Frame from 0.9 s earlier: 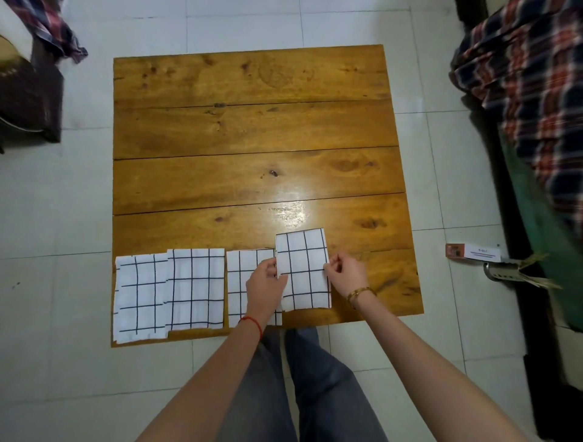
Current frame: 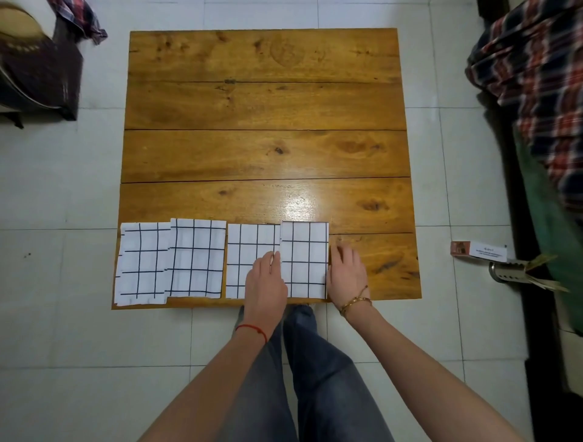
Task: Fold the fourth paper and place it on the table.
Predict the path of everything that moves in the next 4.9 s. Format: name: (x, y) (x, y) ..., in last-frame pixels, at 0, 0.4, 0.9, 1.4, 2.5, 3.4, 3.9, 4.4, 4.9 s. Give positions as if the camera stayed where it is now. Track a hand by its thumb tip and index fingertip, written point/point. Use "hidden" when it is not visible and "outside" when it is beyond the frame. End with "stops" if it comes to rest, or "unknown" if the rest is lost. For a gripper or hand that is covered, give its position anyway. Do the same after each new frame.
left hand: (278, 276)/(274, 248) (274, 288)/(273, 259) (239, 291)/(235, 261) (222, 289)/(222, 257) (163, 298)/(167, 267) (124, 292)/(119, 261) (120, 292)/(115, 263) (120, 295)/(118, 267) (196, 287)/(197, 254)
right hand: (333, 275)/(335, 249) (329, 289)/(333, 259) (286, 286)/(284, 261) (278, 289)/(284, 263) (216, 285)/(223, 263) (165, 283)/(168, 264) (215, 284)/(227, 260) (219, 287)/(226, 264) (289, 279)/(296, 260)

